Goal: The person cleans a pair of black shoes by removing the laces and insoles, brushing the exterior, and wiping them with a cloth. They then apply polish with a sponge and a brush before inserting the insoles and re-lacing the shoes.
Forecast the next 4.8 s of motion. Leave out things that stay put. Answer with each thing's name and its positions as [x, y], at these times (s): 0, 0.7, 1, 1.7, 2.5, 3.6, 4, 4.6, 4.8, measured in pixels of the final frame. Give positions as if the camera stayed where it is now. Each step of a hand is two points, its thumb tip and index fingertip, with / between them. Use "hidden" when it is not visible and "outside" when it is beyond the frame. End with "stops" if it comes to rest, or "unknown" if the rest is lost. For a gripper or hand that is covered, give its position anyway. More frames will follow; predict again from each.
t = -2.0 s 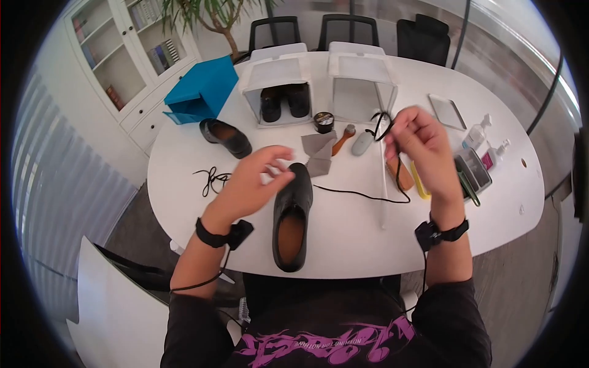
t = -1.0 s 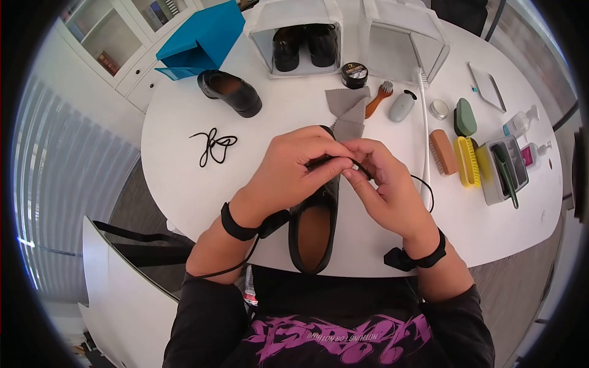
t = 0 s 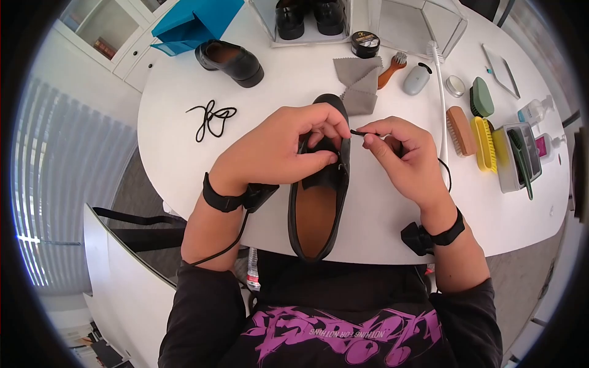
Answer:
black leather shoe: [320, 178] [322, 179] [321, 181] [321, 180] [329, 179] [338, 175] [352, 187] [357, 190] [358, 193]
black shoelace: [360, 133] [361, 138] [359, 138] [356, 136] [383, 157] [368, 141] [388, 169] [385, 157] [386, 159]
left hand: [325, 162]/[344, 135] [325, 159]/[343, 129] [325, 158]/[345, 129] [328, 157]/[348, 128] [335, 147]/[341, 127] [316, 142]/[334, 116] [332, 150]/[347, 127] [330, 157]/[335, 141] [337, 154]/[344, 145]
right hand: [366, 142]/[363, 137] [369, 144]/[373, 146] [366, 142]/[370, 143] [364, 142]/[367, 143] [353, 180]/[358, 144] [364, 173]/[361, 109] [363, 191]/[367, 147] [366, 158]/[362, 149] [365, 160]/[364, 153]

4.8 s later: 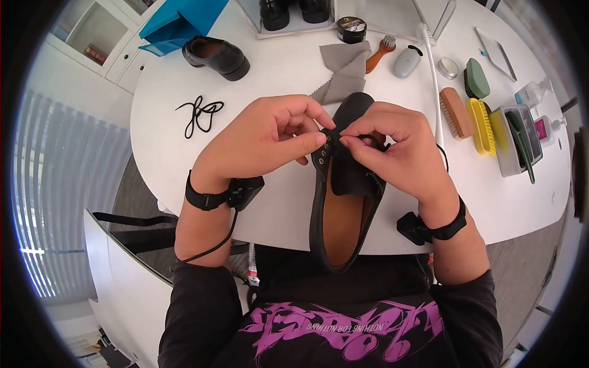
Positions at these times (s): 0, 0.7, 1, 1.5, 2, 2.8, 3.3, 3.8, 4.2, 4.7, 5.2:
black leather shoe: [346, 179] [348, 179] [341, 177] [307, 142] stops
black shoelace: [374, 142] [382, 145] [315, 118] [271, 90] [316, 103] [323, 102] [320, 101] [339, 102] [336, 121] [308, 97] [198, 122]
left hand: [320, 139]/[328, 130] [327, 137]/[337, 116] [295, 95]/[303, 77] [201, 54]/[198, 47] [169, 70]/[167, 61] [219, 57]/[210, 47] [220, 59]/[216, 49] [284, 93]/[269, 109] [287, 98]/[269, 113] [282, 105]/[263, 123] [277, 188]/[289, 191]
right hand: [352, 144]/[350, 137] [348, 144]/[348, 139] [352, 133]/[349, 123] [355, 137]/[356, 118] [382, 96]/[390, 92] [389, 92]/[432, 59] [446, 73]/[475, 60] [517, 80]/[532, 74] [321, 95]/[318, 84] [331, 208]/[332, 189] [382, 137]/[379, 131]

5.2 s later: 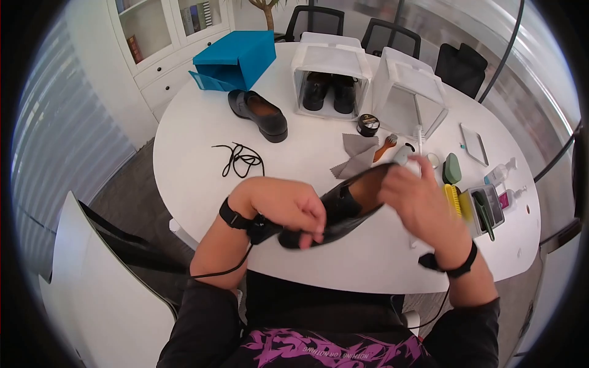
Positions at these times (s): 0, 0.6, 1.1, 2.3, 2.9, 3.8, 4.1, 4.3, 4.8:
black leather shoe: [341, 204] [365, 202] [344, 193] stops
black shoelace: [262, 167] [339, 237] [322, 224] [369, 195] [368, 194] [371, 195] [370, 194] [369, 194] [395, 203]
left hand: [318, 228]/[322, 233] [359, 204]/[358, 181] [346, 172]/[340, 166] [330, 148]/[335, 174] [329, 147]/[335, 172] [316, 182]/[325, 173] [296, 168]/[308, 153] [312, 164]/[321, 139] [337, 130]/[346, 120]
right hand: [390, 203]/[388, 200] [381, 190]/[385, 198] [365, 208]/[368, 205] [482, 174]/[485, 171] [507, 178]/[507, 177] [496, 183]/[489, 170] [493, 181]/[479, 171] [479, 179]/[473, 167] [462, 150]/[454, 149]

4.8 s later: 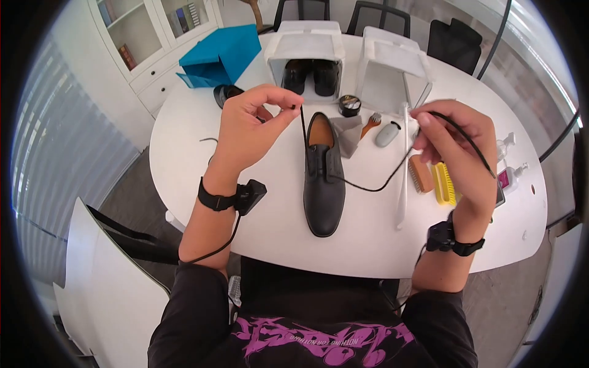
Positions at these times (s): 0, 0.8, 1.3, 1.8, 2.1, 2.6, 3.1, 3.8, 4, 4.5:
black shoelace: [337, 178] [326, 167] [319, 166] [310, 163] [286, 155] [309, 161] [276, 177] [220, 199] [225, 207] [287, 188]
left hand: [290, 112]/[296, 102] [265, 47]/[288, 17] [136, 74]/[156, 2] [149, 98]/outside [200, 46]/[227, 3] [226, 26]/[258, 19] [186, 35]/[209, 14] [177, 42]/[185, 31] [192, 39]/[200, 25] [233, 59]/[230, 57]
right hand: [421, 117]/[414, 117] [384, 84]/[381, 87] [392, 60]/[394, 72] [404, 60]/[392, 49] [450, 66]/[423, 23] [472, 90]/[458, 29] [484, 117]/[439, 86] unknown

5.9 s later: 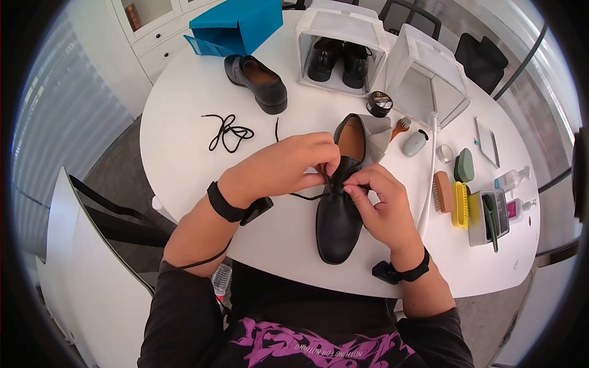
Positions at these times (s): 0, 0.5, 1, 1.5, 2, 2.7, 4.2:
black shoelace: [323, 195] [322, 195] [336, 187] [335, 188] [325, 182] [322, 183] [359, 179]
left hand: [324, 183]/[328, 171] [323, 181]/[324, 168] [323, 193]/[321, 181] [324, 191]/[324, 182] [279, 106]/[278, 106] [203, 83]/[202, 90] [348, 177]/[359, 171]
right hand: [349, 189]/[351, 184] [345, 190]/[347, 184] [343, 191]/[346, 185] [342, 192]/[345, 184] [352, 203]/[349, 180] [360, 204]/[361, 188] [363, 187]/[364, 184]

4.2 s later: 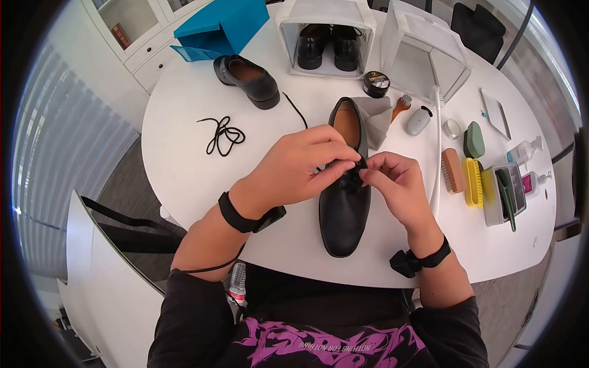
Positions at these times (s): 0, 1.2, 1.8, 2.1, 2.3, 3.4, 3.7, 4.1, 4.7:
black shoelace: [356, 167] [361, 176] [359, 179] [369, 176] [368, 176] [369, 174] [367, 175] [365, 174] [356, 175]
left hand: [343, 165]/[353, 158] [349, 181]/[352, 172] [347, 183]/[350, 168] [344, 182]/[352, 161] [344, 181]/[359, 155] [340, 183]/[363, 150] [339, 187]/[368, 162] [340, 187]/[360, 167] [317, 176]/[350, 152]
right hand: [363, 174]/[364, 171] [366, 170]/[360, 169] [366, 182]/[365, 173] [376, 175]/[381, 163] [384, 167]/[392, 156] [501, 134]/[502, 139] [489, 125]/[493, 128] [498, 128]/[501, 130] [371, 163]/[373, 145]

